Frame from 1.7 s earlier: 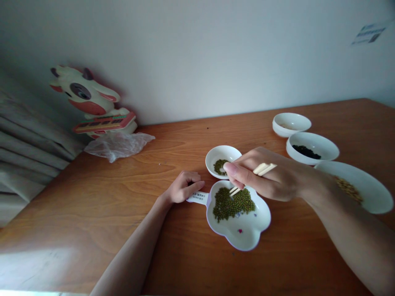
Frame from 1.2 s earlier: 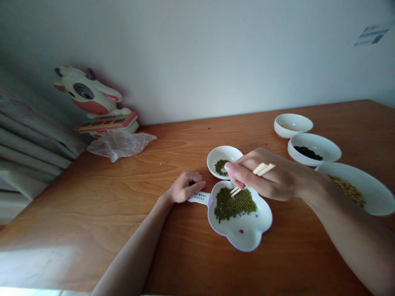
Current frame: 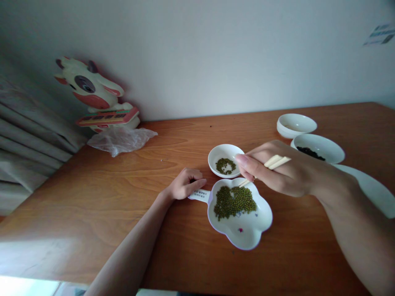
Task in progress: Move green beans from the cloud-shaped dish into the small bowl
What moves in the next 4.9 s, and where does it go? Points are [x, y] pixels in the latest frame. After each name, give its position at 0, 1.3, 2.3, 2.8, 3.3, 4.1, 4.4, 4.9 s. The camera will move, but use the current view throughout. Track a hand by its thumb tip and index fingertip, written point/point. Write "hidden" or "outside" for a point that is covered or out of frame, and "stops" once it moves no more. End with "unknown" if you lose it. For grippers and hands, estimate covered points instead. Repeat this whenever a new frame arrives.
pair of light wooden chopsticks: [264, 170] [261, 171] [257, 174] [281, 165] [297, 144] [256, 172] stops
right hand: [235, 162]/[255, 184] [235, 164]/[254, 185] [232, 167]/[252, 185] [252, 151]/[264, 180] [274, 121]/[271, 157] [232, 165]/[249, 187] stops

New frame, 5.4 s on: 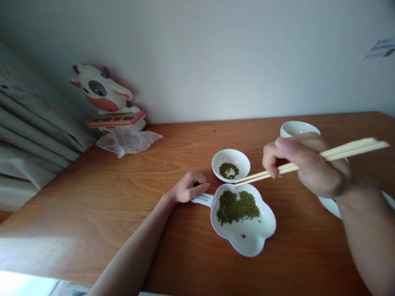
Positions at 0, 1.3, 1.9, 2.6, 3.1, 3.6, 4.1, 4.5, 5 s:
pair of light wooden chopsticks: [307, 162] [268, 178] [266, 181] [292, 170] [299, 169] [278, 181] [279, 183] [275, 183] [274, 183]
right hand: [275, 143]/[276, 178] [242, 173]/[258, 191] [240, 176]/[258, 192] [264, 155]/[272, 186] [275, 145]/[280, 182] [249, 172]/[265, 194] [250, 174]/[264, 195] [246, 175]/[262, 196] [246, 175]/[261, 196]

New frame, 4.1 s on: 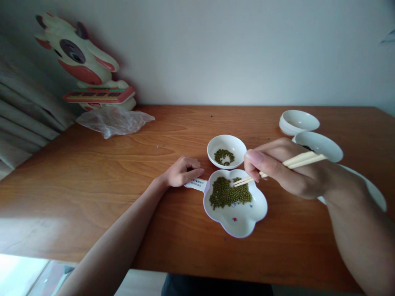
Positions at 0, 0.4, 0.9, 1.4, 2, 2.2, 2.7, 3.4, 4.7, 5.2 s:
pair of light wooden chopsticks: [279, 169] [275, 168] [273, 168] [272, 168] [275, 167] [273, 169] [272, 170] stops
right hand: [249, 158]/[260, 181] [244, 159]/[258, 182] [245, 158]/[257, 182] [242, 160]/[256, 181] [247, 157]/[257, 181] [244, 160]/[257, 182] [242, 164]/[257, 182] [243, 160]/[256, 181] [242, 161]/[258, 181] [241, 163]/[254, 183]

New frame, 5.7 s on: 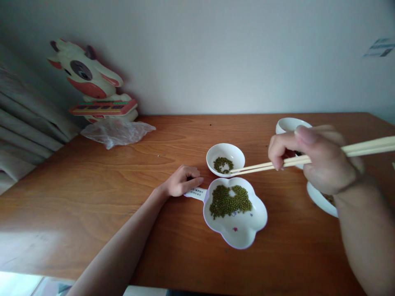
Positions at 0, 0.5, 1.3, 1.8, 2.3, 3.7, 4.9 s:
pair of light wooden chopsticks: [307, 160] [291, 171] [266, 178] [264, 179] [290, 169] [264, 180] [270, 177]
right hand: [292, 130]/[281, 171] [261, 157]/[266, 185] [239, 173]/[253, 191] [238, 173]/[253, 191] [260, 154]/[267, 185] [238, 175]/[252, 193] [242, 171]/[256, 191]

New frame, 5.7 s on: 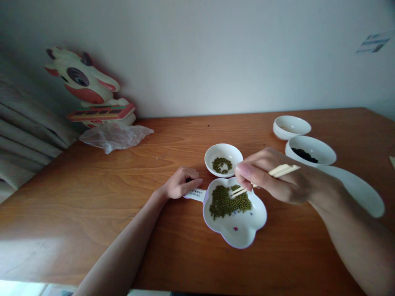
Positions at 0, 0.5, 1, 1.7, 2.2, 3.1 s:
pair of light wooden chopsticks: [265, 178] [262, 178] [304, 148] [265, 176] [263, 176] [268, 175]
right hand: [237, 173]/[255, 190] [236, 172]/[251, 191] [288, 122]/[271, 159] [237, 170]/[254, 190] [235, 171]/[254, 190] [239, 171]/[256, 190]

